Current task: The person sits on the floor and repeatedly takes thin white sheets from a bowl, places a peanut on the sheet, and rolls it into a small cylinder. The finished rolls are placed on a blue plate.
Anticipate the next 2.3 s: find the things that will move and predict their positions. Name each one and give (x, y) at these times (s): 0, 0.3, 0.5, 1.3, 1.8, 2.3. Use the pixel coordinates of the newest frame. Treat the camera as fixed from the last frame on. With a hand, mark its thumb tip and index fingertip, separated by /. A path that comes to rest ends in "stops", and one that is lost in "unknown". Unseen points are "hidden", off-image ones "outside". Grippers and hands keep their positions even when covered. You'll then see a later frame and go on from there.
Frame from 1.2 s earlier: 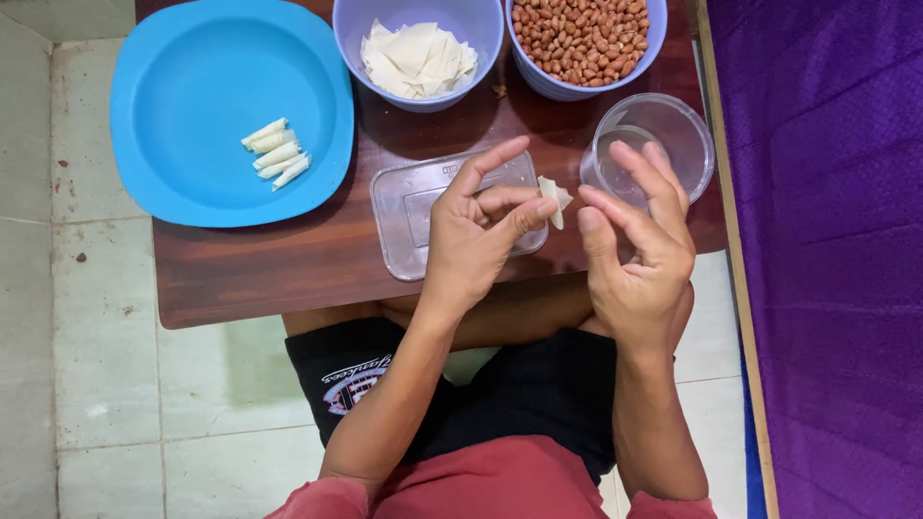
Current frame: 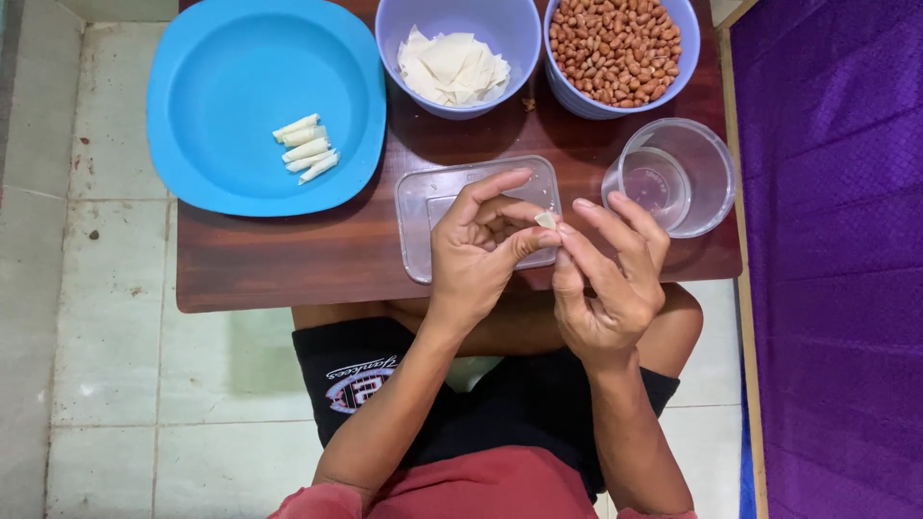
small white rolled wrapper: (547, 221) (541, 218) (538, 217) (331, 193) (265, 111) (270, 114)
left hand: (558, 238)/(523, 171) (551, 237)/(517, 172) (549, 235)/(515, 170) (347, 205)/(335, 178) (261, 119)/(259, 113) (249, 117)/(257, 110)
right hand: (556, 241)/(555, 226) (569, 237)/(562, 226) (565, 238)/(573, 222) (347, 192)/(321, 148) (280, 109)/(237, 72) (290, 99)/(238, 71)

